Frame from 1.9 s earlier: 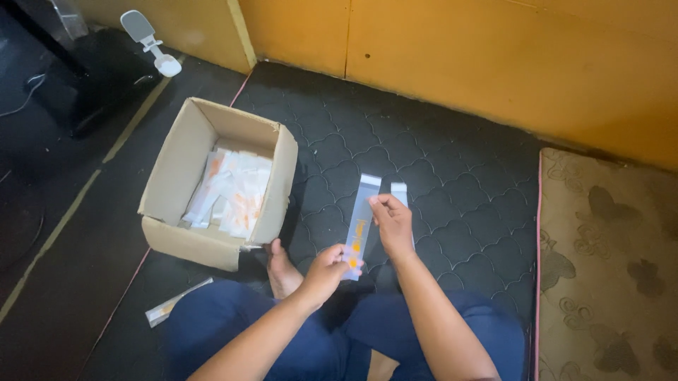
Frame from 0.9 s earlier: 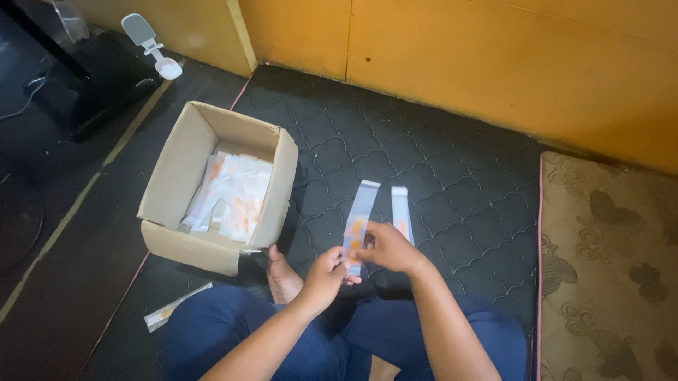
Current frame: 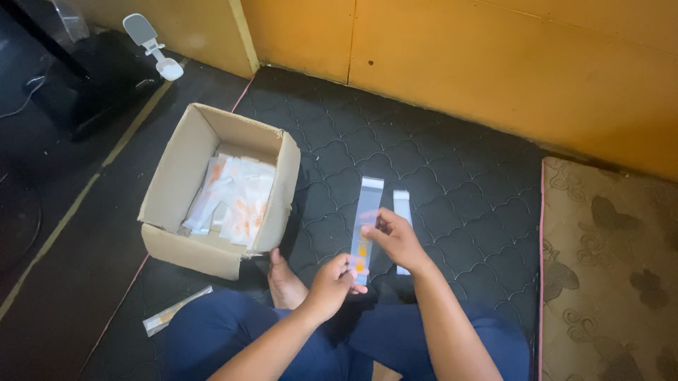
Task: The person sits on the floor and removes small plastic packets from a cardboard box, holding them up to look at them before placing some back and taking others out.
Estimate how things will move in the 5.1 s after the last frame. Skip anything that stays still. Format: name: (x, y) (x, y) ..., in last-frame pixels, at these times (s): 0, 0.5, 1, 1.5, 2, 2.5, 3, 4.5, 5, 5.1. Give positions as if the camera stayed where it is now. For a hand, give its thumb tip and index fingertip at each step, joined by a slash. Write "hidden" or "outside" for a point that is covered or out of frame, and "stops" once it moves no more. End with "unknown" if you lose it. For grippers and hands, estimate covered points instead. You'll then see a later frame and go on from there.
translucent plastic packet with orange print: (366, 231) (368, 232) (369, 235) (372, 238) (378, 236) (376, 236) (370, 224) (387, 253) stops
left hand: (352, 270)/(363, 265) (354, 274)/(366, 265) (356, 276)/(369, 270) (359, 281)/(371, 275) (359, 282)/(363, 274) (334, 238)/(336, 231) (325, 220)/(328, 216) (348, 239)/(345, 240) stops
right hand: (363, 228)/(363, 227) (371, 216)/(365, 219) (376, 208)/(361, 209) (379, 206)/(362, 208) (397, 209)/(381, 203) (407, 239)/(405, 227) (394, 237)/(392, 221) (358, 249)/(359, 228) (361, 248)/(357, 237) (363, 246)/(360, 235)

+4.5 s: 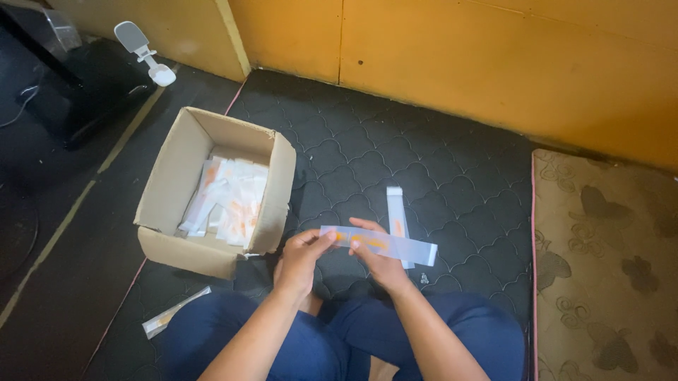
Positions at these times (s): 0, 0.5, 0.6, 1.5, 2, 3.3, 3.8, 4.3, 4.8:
translucent plastic packet with orange print: (378, 244) (379, 245) (379, 244) (352, 225) (340, 221) (331, 228) (346, 219) stops
left hand: (339, 232)/(337, 233) (339, 234)/(337, 235) (335, 233)/(335, 233) (307, 216)/(307, 214) (295, 210)/(298, 202) (343, 233)/(341, 224) (323, 223)/(319, 219) (302, 216)/(297, 208) (300, 215)/(294, 205)
right hand: (350, 242)/(351, 222) (352, 240)/(349, 230) (355, 239)/(351, 228) (382, 229)/(379, 218) (387, 227)/(386, 216) (381, 231)/(384, 224) (394, 226)/(398, 217) (390, 224)/(393, 214) (392, 221)/(396, 213)

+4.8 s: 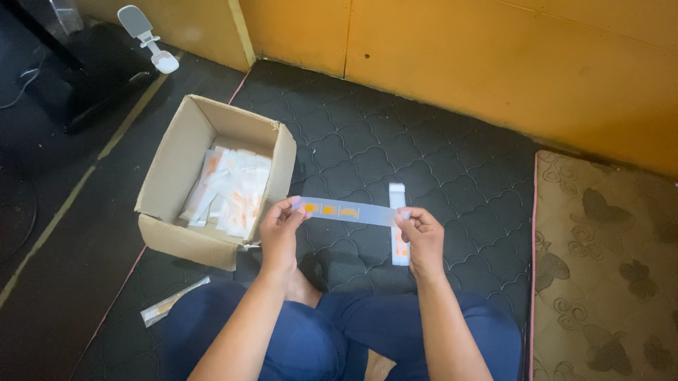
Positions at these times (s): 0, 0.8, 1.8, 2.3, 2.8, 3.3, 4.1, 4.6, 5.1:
translucent plastic packet with orange print: (349, 212) (361, 230) (361, 218) (378, 230) (391, 235) (387, 240) (378, 232) (367, 225) (356, 219)
left hand: (304, 209)/(299, 198) (307, 211)/(307, 207) (311, 220)/(298, 201) (326, 226)/(314, 208) (342, 236)/(333, 218) (348, 242)/(343, 223) (331, 231)/(327, 213) (320, 224)/(312, 206) (307, 215)/(298, 200)
right hand: (397, 218)/(401, 210) (406, 221)/(405, 216) (403, 220)/(422, 213) (371, 237)/(373, 220) (359, 244)/(359, 227) (359, 240)/(352, 228) (368, 232)/(364, 218) (379, 228)/(376, 213) (387, 227)/(386, 212)

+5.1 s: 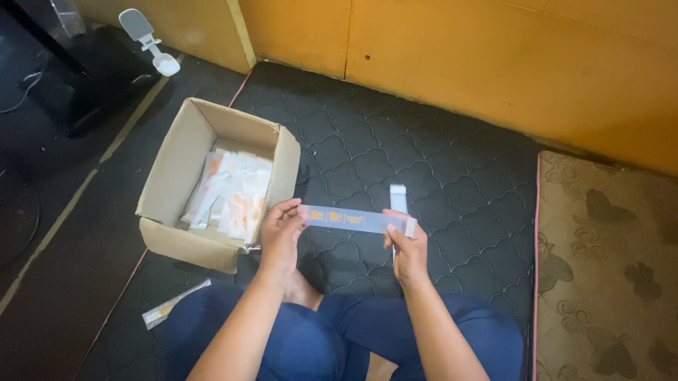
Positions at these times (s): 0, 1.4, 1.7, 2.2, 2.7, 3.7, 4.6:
translucent plastic packet with orange print: (356, 220) (338, 226) (328, 235) (331, 248) (333, 236) (358, 229) (367, 216)
left hand: (307, 216)/(299, 201) (345, 235)/(346, 219) (360, 242)/(362, 241) (360, 239)/(364, 244) (345, 232)/(354, 233) (316, 213)/(317, 206) (324, 215)/(320, 208)
right hand: (388, 228)/(386, 212) (385, 233)/(380, 223) (374, 241)/(372, 230) (370, 244)/(369, 233) (377, 244)/(374, 232) (405, 241)/(404, 226) (404, 219)/(427, 196)

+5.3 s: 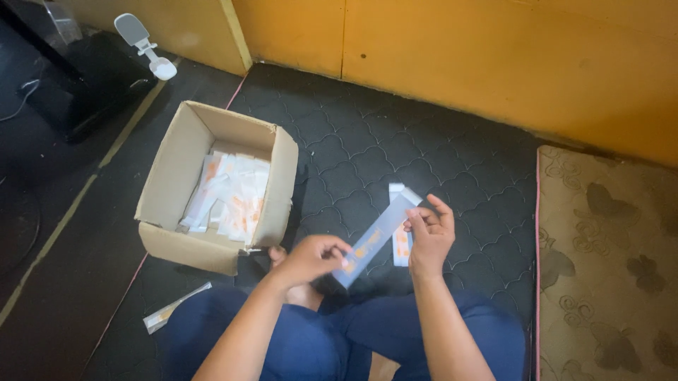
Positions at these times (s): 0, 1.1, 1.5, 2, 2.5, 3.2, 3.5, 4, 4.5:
translucent plastic packet with orange print: (376, 236) (401, 228) stops
left hand: (345, 265)/(351, 254) (394, 262)/(391, 253) (400, 256)/(398, 252) (400, 259)/(400, 252) (401, 267)/(404, 251) (403, 269)/(402, 241) (404, 270)/(395, 240) (359, 261)/(341, 223) (231, 218)/(209, 201)
right hand: (411, 213)/(430, 197) (418, 197)/(415, 189) (419, 194)/(418, 187) (407, 204)/(403, 195) (399, 214)/(405, 196) (398, 216)/(404, 196) (398, 215)/(407, 193) (385, 221)/(407, 181) (313, 236)/(322, 197)

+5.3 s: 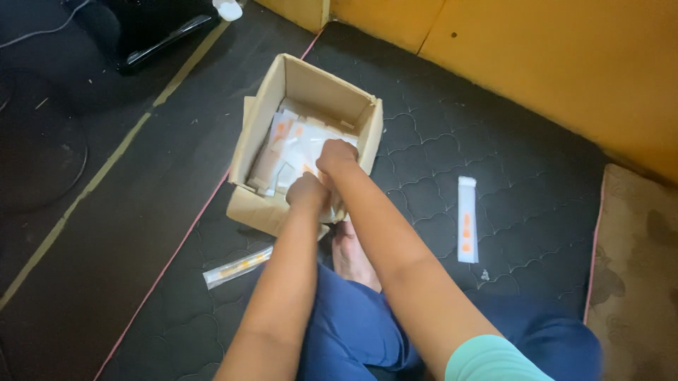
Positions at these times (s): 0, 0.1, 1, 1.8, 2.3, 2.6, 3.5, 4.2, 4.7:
translucent plastic packet with orange print: (314, 166) (309, 166) (386, 159) (475, 220) (476, 215) (468, 218) (446, 240) (452, 236) (465, 233)
left hand: (322, 188)/(311, 186) (326, 190)/(317, 190) (371, 176)/(366, 170) (438, 223)/(434, 213) (463, 258)/(456, 242) (457, 265)/(454, 254) (457, 228)/(460, 235) (463, 237)/(464, 243) (470, 250)/(469, 257)
right hand: (321, 162)/(328, 156) (312, 161)/(326, 158) (400, 151)/(408, 148) (483, 224)/(487, 221) (485, 202)/(489, 201) (485, 197)/(481, 193) (456, 219)/(458, 216) (463, 214)/(465, 211) (482, 206)/(478, 208)

